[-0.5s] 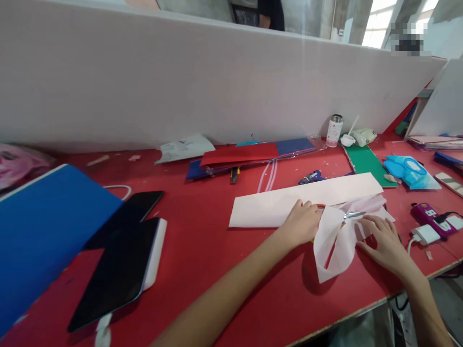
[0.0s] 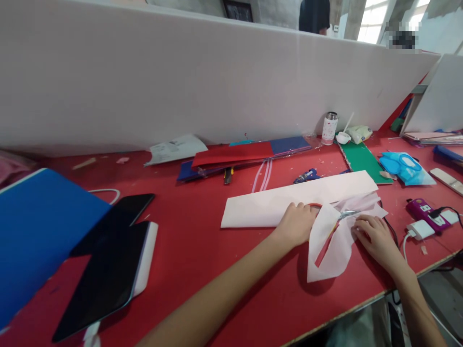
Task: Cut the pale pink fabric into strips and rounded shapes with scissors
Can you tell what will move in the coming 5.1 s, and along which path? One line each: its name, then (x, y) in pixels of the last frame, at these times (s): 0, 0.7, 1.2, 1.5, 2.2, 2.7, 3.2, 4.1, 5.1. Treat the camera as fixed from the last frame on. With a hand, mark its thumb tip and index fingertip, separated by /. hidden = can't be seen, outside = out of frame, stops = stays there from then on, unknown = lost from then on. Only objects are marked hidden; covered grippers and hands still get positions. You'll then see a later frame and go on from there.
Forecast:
scissors with red and yellow handles: (340, 215) (326, 214) (324, 225) (323, 226) (320, 224) (317, 223) (327, 226) (333, 226) (343, 222)
folded pale pink fabric sheet: (304, 197) (289, 207) (283, 212) (281, 213) (291, 209) (303, 204) (301, 201) (299, 198) (292, 216)
narrow pale pink fabric strip: (338, 251) (328, 252) (321, 258) (321, 262) (325, 256) (327, 253) (328, 254) (328, 251) (328, 248)
left hand: (313, 220)/(313, 218) (310, 217)/(312, 213) (309, 222)/(311, 219) (307, 228)/(309, 217) unknown
right hand: (358, 230)/(353, 229) (355, 236)/(347, 232) (354, 238)/(348, 240) (355, 241)/(348, 239) (356, 245)/(348, 242) (355, 249)/(349, 246) stops

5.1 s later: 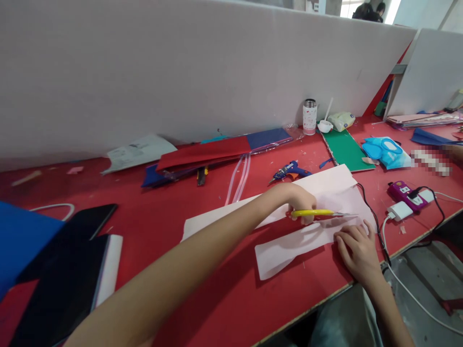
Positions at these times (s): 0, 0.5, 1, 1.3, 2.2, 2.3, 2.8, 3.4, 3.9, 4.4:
scissors with red and yellow handles: (323, 213) (332, 214) (338, 215) (338, 213) (346, 214) (346, 214) (337, 213) (333, 215) (335, 214) (341, 216)
folded pale pink fabric sheet: (275, 211) (270, 197) (270, 196) (271, 196) (271, 199) (271, 198) (270, 197) (266, 198) (266, 197) (267, 209)
narrow pale pink fabric strip: (310, 240) (310, 241) (311, 238) (311, 238) (312, 237) (312, 237) (306, 242) (300, 245) stops
left hand: (309, 232)/(309, 230) (318, 231)/(316, 229) (323, 233)/(321, 231) (325, 230)/(322, 226) (333, 232)/(327, 228) (332, 232)/(326, 228) (328, 233)/(327, 227) (319, 232)/(320, 229) (320, 223)/(318, 223) (326, 221)/(322, 223)
right hand: (340, 237)/(333, 238) (340, 237)/(334, 238) (340, 237)/(334, 238) (340, 237)/(333, 238) (340, 237)/(335, 241) (340, 237)/(335, 241) (334, 240)/(329, 243) (326, 245)/(321, 250) stops

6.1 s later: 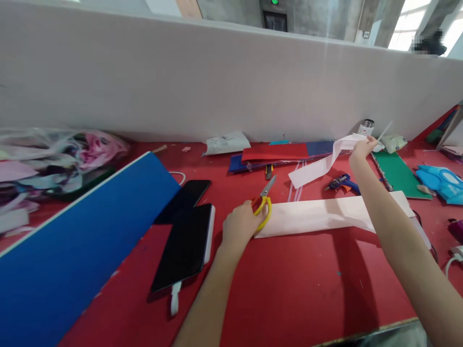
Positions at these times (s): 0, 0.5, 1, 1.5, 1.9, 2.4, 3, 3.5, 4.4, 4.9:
folded pale pink fabric sheet: (329, 215) (329, 215) (333, 212) (334, 209) (332, 207) (326, 178) (326, 187) (330, 205) (328, 214) (336, 218)
left hand: (266, 204)/(253, 209) (266, 205)/(262, 201) (297, 230)/(296, 224) (291, 224)/(296, 221) (289, 218)/(301, 209) (278, 186)/(283, 181) (286, 211)/(295, 197) (316, 248)/(317, 249) (305, 205)/(302, 210) (317, 206)/(319, 210)

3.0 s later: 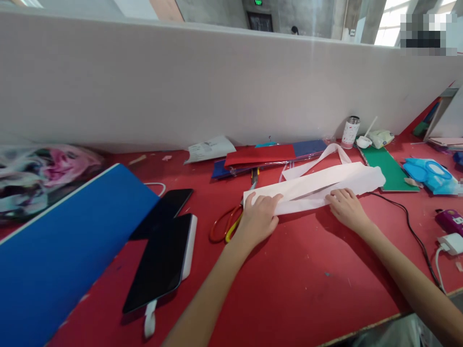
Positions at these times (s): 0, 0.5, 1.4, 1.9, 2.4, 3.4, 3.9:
folded pale pink fabric sheet: (313, 188) (316, 207) (315, 216) (322, 220) (331, 219) (307, 211) (289, 211)
left hand: (272, 216)/(282, 201) (303, 252)/(304, 253) (291, 208)/(289, 214) (303, 208)/(306, 212) (330, 204)/(323, 208) (298, 167)/(302, 166) (263, 180)/(261, 175)
right hand: (335, 203)/(328, 201) (351, 212)/(344, 212) (355, 224)/(348, 226) (353, 223)/(348, 226) (352, 222)/(348, 226) (356, 219)/(350, 220) (353, 222)/(348, 224)

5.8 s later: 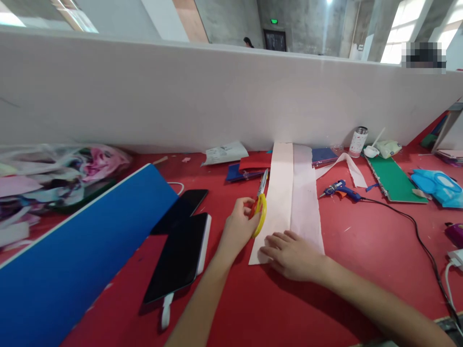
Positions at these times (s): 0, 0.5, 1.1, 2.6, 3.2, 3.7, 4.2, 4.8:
scissors with red and yellow handles: (260, 203) (258, 208) (264, 202) (264, 313) (280, 309) (281, 306) stops
left hand: (260, 210)/(253, 204) (258, 217)/(250, 212) (258, 211)/(252, 211) (265, 335)/(266, 314) (296, 313)/(284, 310) (292, 309)/(287, 311) (300, 317)/(294, 318) (297, 307)/(291, 311)
right hand: (271, 260)/(263, 251) (295, 240)/(288, 237) (304, 266)/(295, 243) (314, 239)/(312, 244) stops

